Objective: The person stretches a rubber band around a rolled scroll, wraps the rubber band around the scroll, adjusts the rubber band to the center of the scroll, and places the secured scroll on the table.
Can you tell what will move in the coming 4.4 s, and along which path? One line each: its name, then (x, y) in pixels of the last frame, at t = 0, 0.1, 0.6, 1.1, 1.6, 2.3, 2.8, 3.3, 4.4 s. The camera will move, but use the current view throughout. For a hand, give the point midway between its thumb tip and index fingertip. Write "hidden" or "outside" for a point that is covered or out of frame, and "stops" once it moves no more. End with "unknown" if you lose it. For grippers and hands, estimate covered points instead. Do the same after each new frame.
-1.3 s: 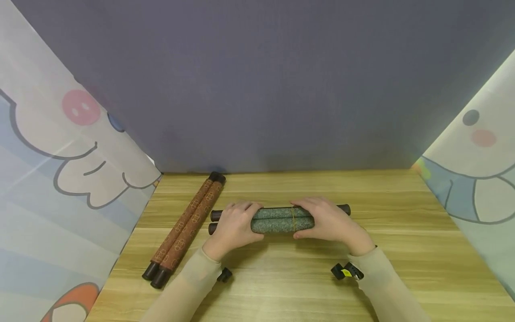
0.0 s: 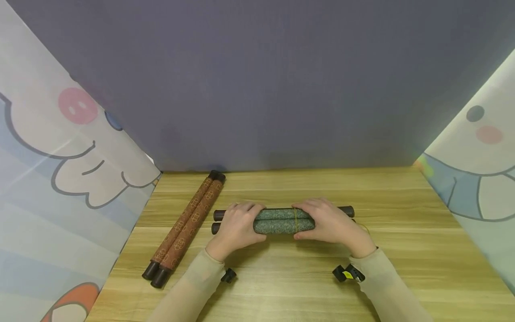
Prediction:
green patterned scroll: (283, 221) (283, 221) (288, 225) (287, 222) (285, 221) (289, 216) (291, 217) (293, 223) (288, 216)
right hand: (295, 225) (294, 226) (282, 232) (287, 227) (293, 225) (296, 222) (295, 222) (287, 227) (294, 221)

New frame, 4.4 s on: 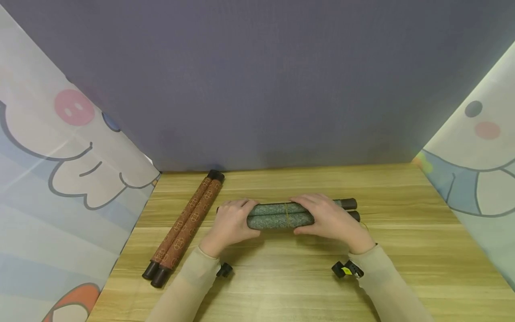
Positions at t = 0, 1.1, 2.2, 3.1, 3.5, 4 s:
green patterned scroll: (286, 215) (274, 217) stops
yellow rubber band: (287, 215) (274, 217) stops
yellow rubber band: (361, 232) (361, 232) (356, 231) (355, 199) (349, 190) (324, 192)
right hand: (293, 219) (337, 211) (357, 227) (356, 203) (350, 191) (326, 191)

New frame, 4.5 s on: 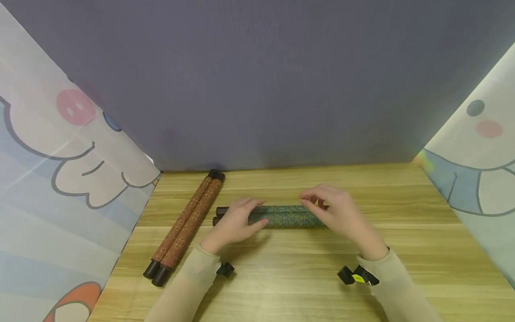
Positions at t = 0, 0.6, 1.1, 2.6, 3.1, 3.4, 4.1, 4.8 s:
yellow rubber band: (303, 207) (289, 218) (285, 212) (294, 216) (291, 219) (292, 219) (305, 221) (315, 214)
left hand: (266, 214) (282, 225) (274, 217) (289, 233) (289, 233) (290, 233) (262, 208) (185, 217)
right hand: (303, 205) (289, 213) (295, 209) (294, 203) (284, 222) (284, 223) (296, 223) (307, 215)

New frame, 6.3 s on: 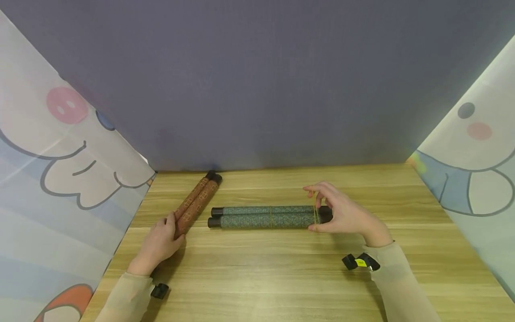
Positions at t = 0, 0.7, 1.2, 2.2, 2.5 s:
reddish-brown patterned scroll: (179, 224) (171, 220) (184, 201) (237, 191) (242, 196)
yellow rubber band: (315, 211) (319, 209) (324, 204) (327, 201) (326, 201)
left hand: (172, 229) (166, 225) (175, 205) (225, 197) (231, 202)
right hand: (307, 211) (311, 209) (315, 205) (320, 202) (318, 201)

